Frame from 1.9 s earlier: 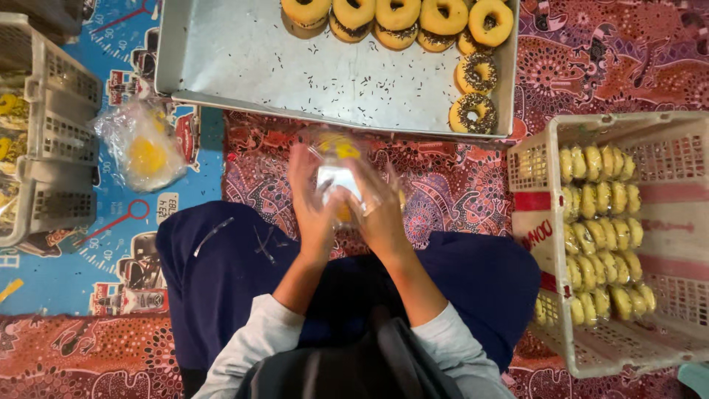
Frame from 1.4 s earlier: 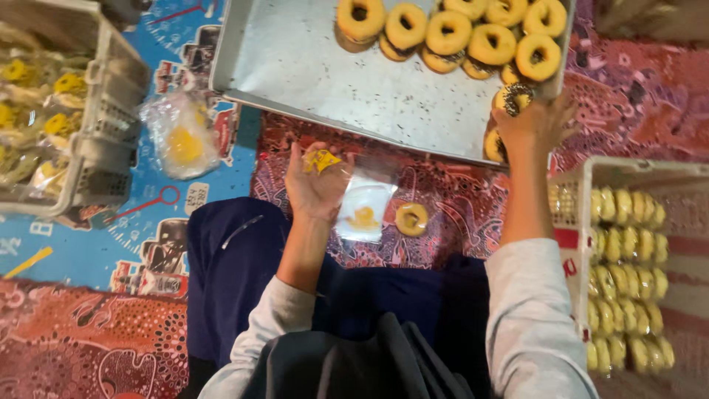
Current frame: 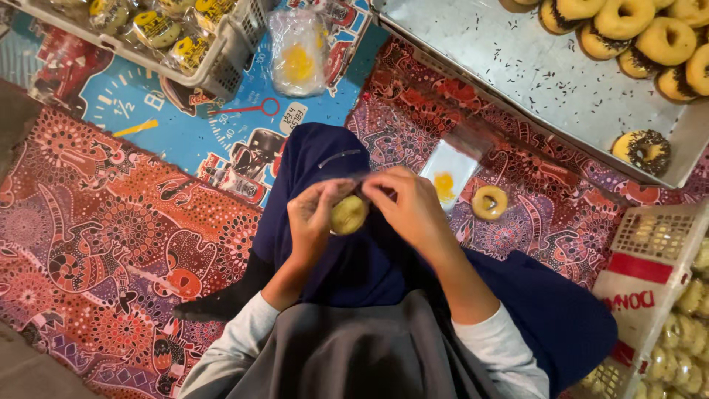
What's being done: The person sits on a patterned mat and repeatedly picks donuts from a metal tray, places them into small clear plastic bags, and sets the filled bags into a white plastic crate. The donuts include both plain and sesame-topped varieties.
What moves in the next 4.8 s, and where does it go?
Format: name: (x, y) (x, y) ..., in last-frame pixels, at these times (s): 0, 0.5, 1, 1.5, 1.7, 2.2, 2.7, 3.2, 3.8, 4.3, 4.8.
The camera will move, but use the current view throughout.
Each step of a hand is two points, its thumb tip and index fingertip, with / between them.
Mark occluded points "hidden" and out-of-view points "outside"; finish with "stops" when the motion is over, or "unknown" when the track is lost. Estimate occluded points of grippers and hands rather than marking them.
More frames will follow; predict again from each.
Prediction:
chocolate sprinkle donut: (348, 214) (358, 214) (367, 203) (351, 201) (353, 208) (353, 193) (500, 191) (498, 196) (496, 202) stops
chocolate sprinkle donut: (641, 152) (641, 152) (641, 152) (641, 152) (641, 152) (641, 152) (641, 152) (641, 152) (641, 152) (579, 117) (573, 93)
clear plastic bag with yellow logo: (348, 208) (358, 210) (366, 200) (350, 194) (350, 197) (352, 191) (499, 191) (498, 196) (496, 202) stops
clear plastic bag with yellow logo: (449, 172) (449, 172) (449, 172) (449, 172) (449, 172) (449, 172) (453, 170) (462, 161) (470, 141) (434, 130) (433, 110)
left hand: (334, 186)/(346, 183) (356, 188)/(367, 183) (360, 190)/(365, 182) (341, 190)/(334, 172) (307, 174)/(331, 173) (330, 187)/(327, 196) (456, 153)/(462, 138) (467, 145)/(464, 103) (461, 145)/(456, 111) (415, 104)/(424, 107) (404, 91)/(426, 97)
right hand: (364, 191)/(364, 183) (368, 181)/(359, 155) (376, 195)/(369, 171) (363, 211)/(361, 185) (367, 196)/(355, 186) (374, 192)/(376, 196) (517, 181)/(520, 181) (478, 151)/(483, 140) (469, 182)/(482, 163) (567, 129)/(638, 84) (548, 127)/(570, 89)

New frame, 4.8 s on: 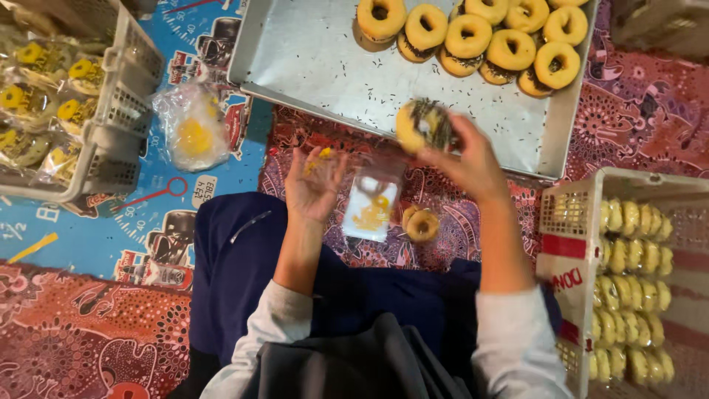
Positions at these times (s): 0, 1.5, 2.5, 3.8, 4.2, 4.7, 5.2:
chocolate sprinkle donut: (425, 127) (254, 301) (257, 242) (461, 217) stops
chocolate sprinkle donut: (380, 14) (380, 14) (380, 14) (380, 14) (380, 14) (380, 14) (360, 20)
clear plastic bag with yellow logo: (322, 162) (251, 300) (256, 242) (461, 217) stops
clear plastic bag with yellow logo: (371, 205) (371, 205) (371, 205) (370, 202) (371, 202) (317, 179) (280, 162)
left hand: (292, 150)/(315, 150) (247, 271)/(250, 260) (234, 258)/(238, 257) (373, 181)/(364, 171) (349, 180)/(347, 177) (316, 183)/(300, 157) (240, 163)/(264, 151)
right hand: (419, 159)/(428, 119) (255, 283)/(241, 269) (292, 237)/(289, 240) (381, 178)/(379, 172) (386, 191)/(386, 174) (343, 218)/(334, 197) (357, 54)/outside

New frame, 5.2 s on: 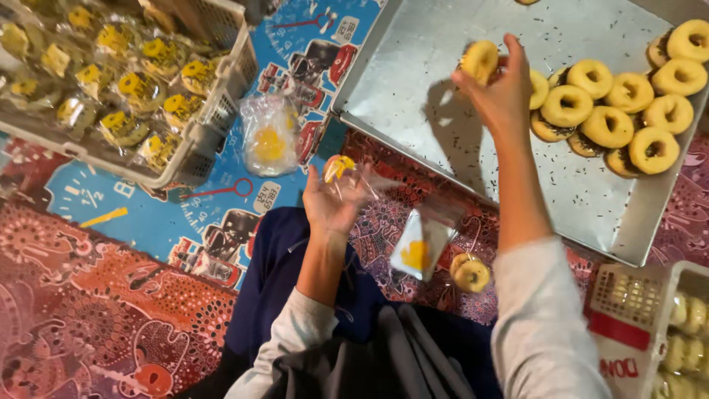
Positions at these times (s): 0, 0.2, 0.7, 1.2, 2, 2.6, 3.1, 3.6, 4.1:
chocolate sprinkle donut: (479, 63) (439, 187) (392, 228) (385, 258) (307, 333) (322, 316) (326, 276) (520, 257) (515, 251)
clear plastic bag with yellow logo: (346, 173) (341, 164) (370, 200) (379, 253) (305, 333) (318, 305) (326, 277) (520, 257) (515, 251)
left hand: (309, 166)/(335, 159) (306, 163)/(335, 150) (358, 204)/(381, 179) (392, 308)/(390, 284) (305, 286)/(308, 278) (274, 273)/(290, 264) (305, 270)/(300, 283) (425, 230)/(431, 210) (429, 229)/(424, 205)
right hand: (451, 89)/(499, 45) (438, 205)/(449, 152) (374, 236)/(399, 196) (385, 262)/(399, 222) (319, 293)/(306, 278) (338, 281)/(324, 273) (351, 267)/(352, 270) (531, 248)/(536, 245) (438, 234)/(441, 220)

